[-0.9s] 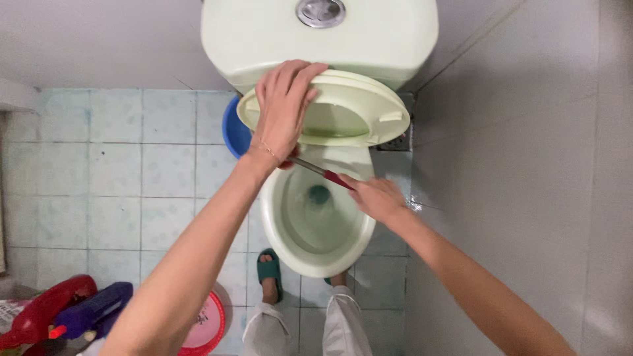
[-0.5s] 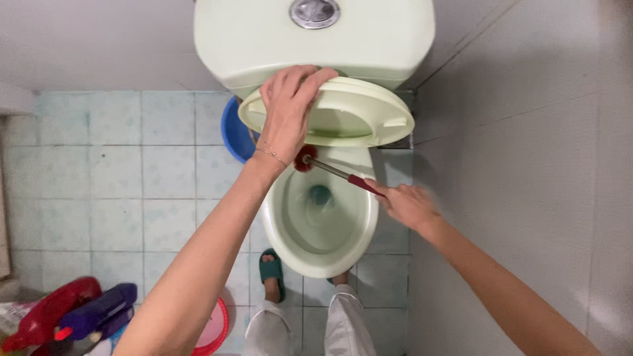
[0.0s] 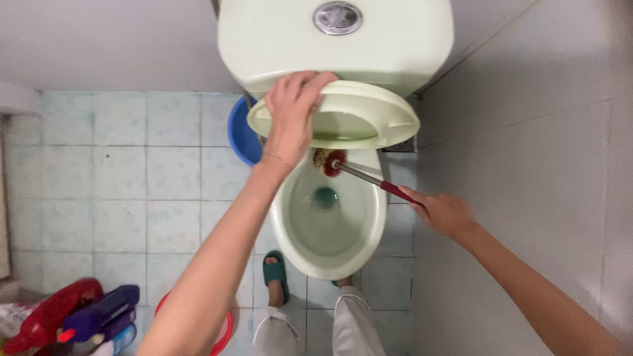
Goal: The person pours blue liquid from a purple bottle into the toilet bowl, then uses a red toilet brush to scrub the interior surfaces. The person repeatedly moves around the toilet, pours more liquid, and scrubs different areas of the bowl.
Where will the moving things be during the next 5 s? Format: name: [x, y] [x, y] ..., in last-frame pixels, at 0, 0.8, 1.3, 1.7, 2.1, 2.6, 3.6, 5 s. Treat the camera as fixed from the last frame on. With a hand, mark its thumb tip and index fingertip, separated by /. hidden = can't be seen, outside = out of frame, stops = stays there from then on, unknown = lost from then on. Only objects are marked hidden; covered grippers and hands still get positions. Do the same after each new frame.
red toilet brush: [371, 179] [357, 198] [363, 194] [363, 189] [335, 199] [364, 260] [379, 286] [244, 252]
pale green toilet seat with lid: [335, 116] [336, 111] [330, 107] [321, 118] [320, 119] [323, 125] [317, 135] [317, 135]
left hand: [317, 99]/[332, 74] [325, 91]/[340, 70] [310, 79]/[324, 62] [286, 91]/[300, 76] [301, 90]/[318, 80] [306, 100]/[321, 86] [308, 205]/[297, 169] [222, 273]/[209, 270]
right hand: [408, 204]/[398, 183] [370, 236]/[372, 218] [353, 225]/[362, 214] [338, 206]/[353, 200] [311, 225]/[333, 215] [366, 310]/[377, 287] [402, 335]/[402, 310] [349, 335]/[347, 321]

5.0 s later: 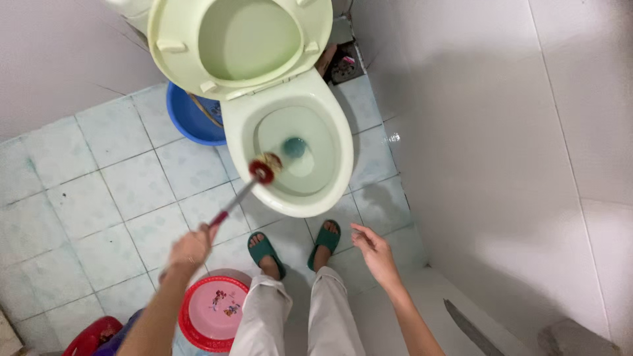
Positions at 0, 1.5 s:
red toilet brush: [233, 203] [204, 194]
left hand: [217, 227]/[205, 232] [185, 203]/[171, 202]
right hand: [359, 234]/[354, 224] [336, 205]/[328, 201]

